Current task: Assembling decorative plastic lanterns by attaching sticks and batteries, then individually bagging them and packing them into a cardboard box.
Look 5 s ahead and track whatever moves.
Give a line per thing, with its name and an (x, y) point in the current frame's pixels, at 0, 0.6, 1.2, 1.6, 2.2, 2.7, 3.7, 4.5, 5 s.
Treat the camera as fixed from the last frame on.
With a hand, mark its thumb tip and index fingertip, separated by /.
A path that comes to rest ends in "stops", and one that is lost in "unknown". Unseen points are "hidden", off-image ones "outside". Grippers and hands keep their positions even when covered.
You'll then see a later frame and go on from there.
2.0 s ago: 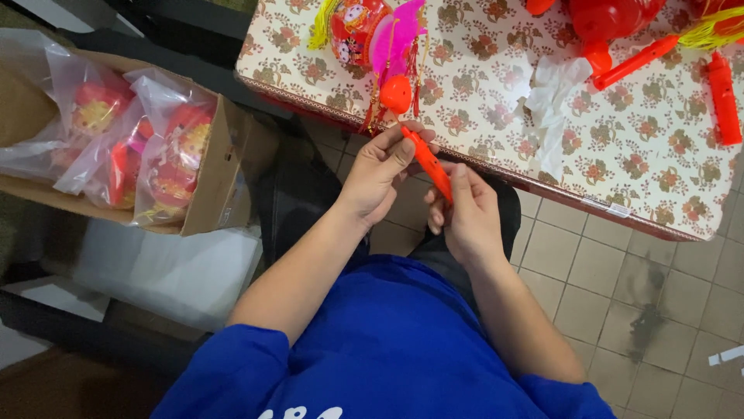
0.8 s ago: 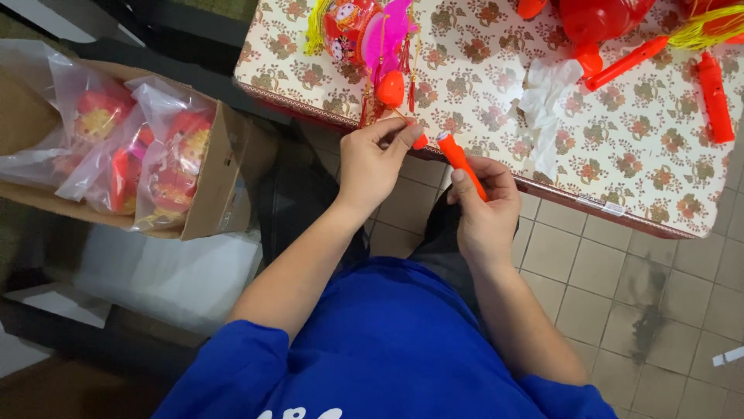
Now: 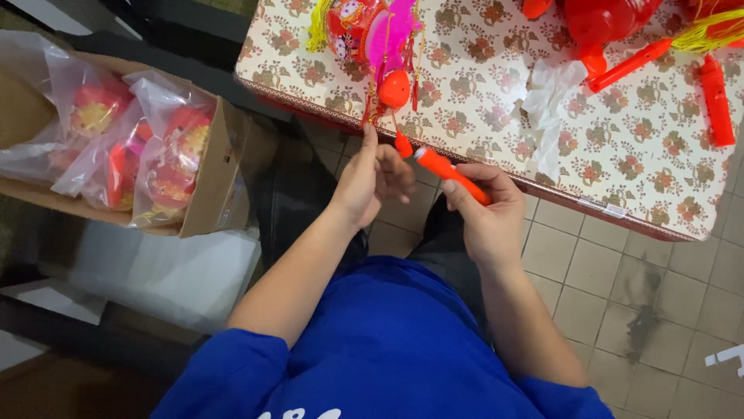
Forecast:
orange lantern handle stick: (453, 177) (445, 189) (487, 168) (506, 114) (528, 53) (526, 56) (546, 124) (431, 194) (432, 176)
blue and white battery: (421, 152) (386, 200) (386, 190) (386, 182) hidden hidden (485, 31) stops
blue and white battery: hidden hidden (415, 187) (427, 181) (514, 22) (514, 27) stops
left hand: (362, 124)/(399, 172) (395, 167)/(424, 178) (402, 185)/(418, 180) (418, 179)/(417, 173) (471, 75)/(464, 93) (470, 38)/(478, 45) (359, 127)/(352, 168) (387, 144)/(396, 139) (399, 143)/(404, 139)
right hand: (444, 182)/(460, 170) (432, 199)/(445, 159) (495, 166)/(525, 111) (420, 187)/(413, 164) (502, 31)/(513, 31) (504, 44)/(513, 24) (568, 89)/(578, 49) (452, 205)/(455, 187) (442, 197)/(452, 177)

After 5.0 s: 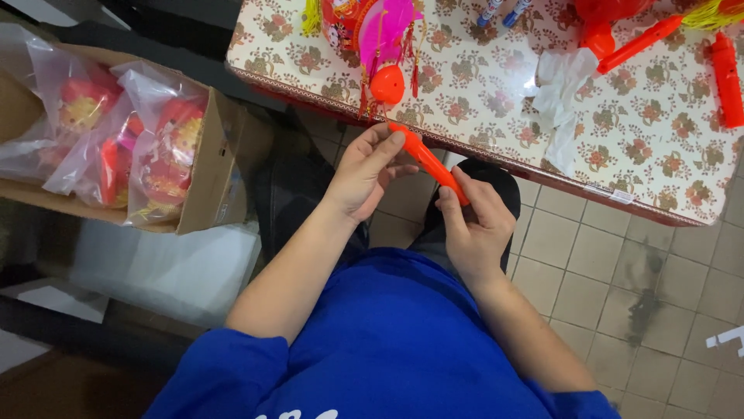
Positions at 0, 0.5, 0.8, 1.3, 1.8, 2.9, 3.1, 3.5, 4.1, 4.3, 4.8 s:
orange lantern handle stick: (435, 168) (431, 165) (425, 165) (423, 168) (420, 166) (426, 178) (419, 170) (421, 177) (420, 178) (420, 173) (415, 175)
right hand: (445, 190)/(456, 168) (444, 189)/(444, 174) (445, 186)/(433, 193) (436, 192)/(442, 173) (437, 182)/(428, 204) (428, 193)/(432, 180) (429, 190)/(427, 188) (422, 193)/(427, 178) (434, 180)/(417, 190) (424, 186)/(425, 172) (425, 185)/(404, 198)

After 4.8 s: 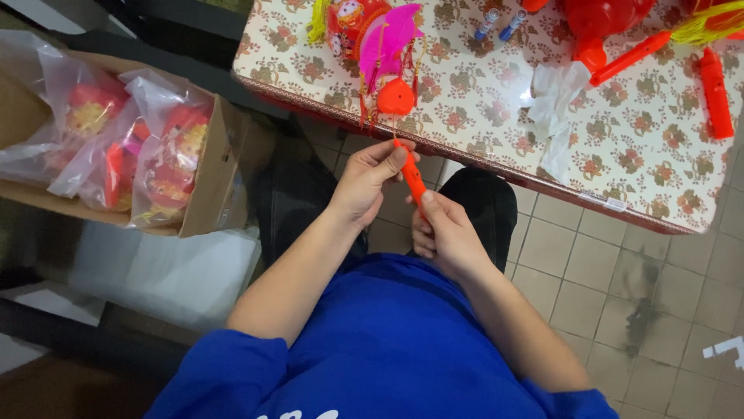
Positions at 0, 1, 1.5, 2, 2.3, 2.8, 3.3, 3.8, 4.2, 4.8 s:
orange lantern handle stick: (415, 182) (502, 91) (465, 103) (481, 110) stops
small orange handle cap on a string: (402, 145) (472, 74) (436, 88) (446, 87) stops
clear plastic bag: hidden hidden (171, 267) (152, 297) (132, 342) (258, 227) (355, 193) (447, 228) (405, 236) (400, 215)
left hand: (409, 148)/(414, 142) (239, 291)/(209, 260) (237, 293)/(240, 297) (185, 311)/(193, 321) (125, 324)/(127, 330) (139, 232)/(194, 206) (219, 200)/(220, 193) (391, 244)/(391, 229) (393, 200)/(367, 233) (351, 187)/(334, 194)
right hand: (425, 191)/(405, 203) (481, 109)/(501, 110) (422, 117)/(437, 107) unknown

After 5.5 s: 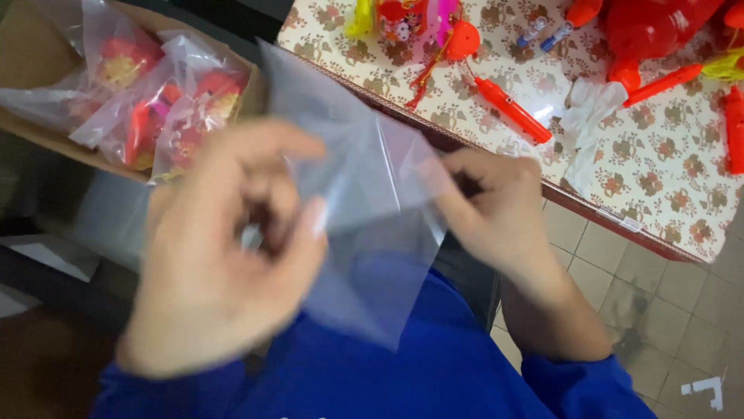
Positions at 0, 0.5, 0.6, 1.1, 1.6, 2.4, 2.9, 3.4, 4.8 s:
red lantern with pink top and yellow tassel: (413, 19) (413, 19) (413, 19) (413, 19) (413, 19) (439, 23) (390, 158) (355, 186) (349, 178)
orange lantern handle stick: (514, 112) (514, 112) (514, 112) (514, 112) (514, 112) (514, 112) (538, 178) hidden (389, 208)
small orange handle cap on a string: (482, 84) (482, 84) (482, 84) (482, 84) hidden hidden hidden hidden (400, 172)
clear plastic bag: (360, 198) (296, 195) (308, 190) (387, 217) (374, 187) (349, 175) (340, 200) (332, 185) (328, 167)
left hand: (320, 207)/(321, 166) (378, 193)/(397, 181) (381, 189)/(398, 169) (419, 206)/(427, 189) (330, 139)/(333, 119) (334, 102)/(338, 114) (362, 101)/(351, 134) (346, 148)/(348, 150) (319, 156)/(322, 144)
right hand: (423, 166)/(427, 203) (409, 188)/(426, 205) (423, 176)/(447, 191) (470, 213)/(478, 216) (442, 69)/outside (429, 71)/outside (406, 197)/(405, 98) (352, 222)/(355, 151) (375, 207)/(376, 209)

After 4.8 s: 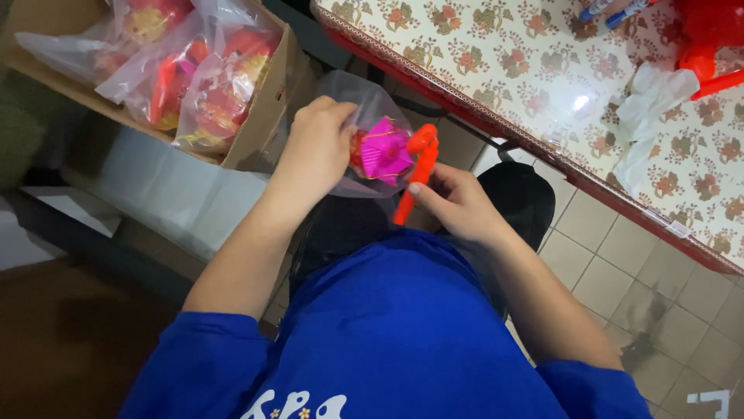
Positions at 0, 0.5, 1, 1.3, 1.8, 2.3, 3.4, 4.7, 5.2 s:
red lantern with pink top and yellow tassel: (378, 151) (394, 142) (406, 140) (400, 138) (370, 150) (364, 145) (339, 128) (358, 178) (365, 212)
orange lantern handle stick: (415, 186) (380, 177) (399, 160) (371, 179) (346, 221) (357, 204) hidden (341, 127) hidden
small orange handle cap on a string: (431, 149) (400, 177) (440, 149) (385, 181) (346, 229) hidden hidden hidden hidden
clear plastic bag: (358, 137) (356, 134) (355, 141) (352, 133) (360, 146) (363, 146) (402, 108) (359, 123) (388, 152)
left hand: (350, 125)/(354, 112) (365, 121)/(373, 108) (358, 146)/(369, 143) (360, 132)/(364, 131) (348, 103)/(348, 102) (330, 91)/(331, 90) outside/(171, 25) (303, 145)/(304, 156) (302, 176)/(314, 176)
right hand: (405, 185)/(405, 187) (377, 186)/(375, 164) (396, 168)/(393, 155) (368, 187)/(373, 169) (345, 221)/(351, 217) (374, 208)/(378, 213) (382, 159)/(429, 93) (390, 172)/(432, 118) (391, 161)/(394, 126)

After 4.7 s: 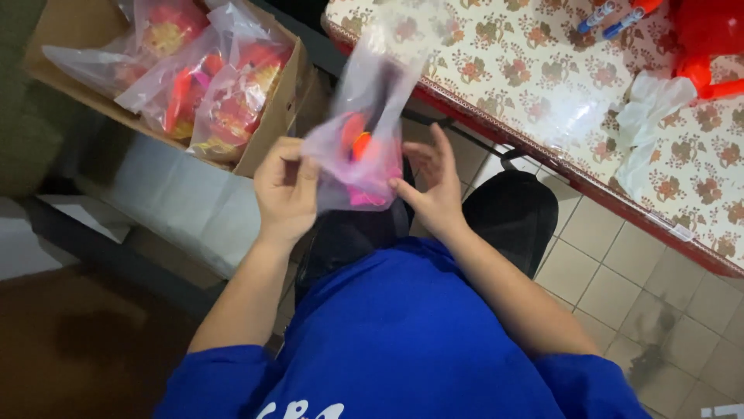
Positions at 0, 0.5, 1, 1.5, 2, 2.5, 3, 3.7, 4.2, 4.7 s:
red lantern with pink top and yellow tassel: (366, 180) (371, 214) (372, 215) (380, 228) (378, 184) (363, 202) (399, 221) (372, 211) (381, 248) (403, 246)
orange lantern handle stick: (349, 134) hidden hidden hidden (419, 167) (401, 198) (437, 223) (409, 200) (432, 231) (430, 225)
clear plastic bag: (366, 128) (394, 157) (368, 153) (397, 171) (353, 122) (357, 137) (383, 155) (360, 147) (372, 218) (375, 231)
left hand: (313, 149)/(314, 160) (313, 179)/(324, 179) (301, 173)/(310, 170) (328, 184)/(339, 183) (253, 158)/(258, 162) (261, 146)/(274, 153) (296, 151)/(310, 155) (280, 169)/(297, 190) (233, 168)/(279, 204) (351, 278)/(309, 204)
right hand: (395, 177)/(436, 125) (397, 167)/(400, 133) (399, 170)/(412, 130) (386, 187)/(398, 168) (453, 151)/(454, 145) (437, 159)/(437, 153) (470, 149)/(454, 200) (445, 171)/(431, 186) (447, 264)/(441, 203) (437, 275)/(424, 226)

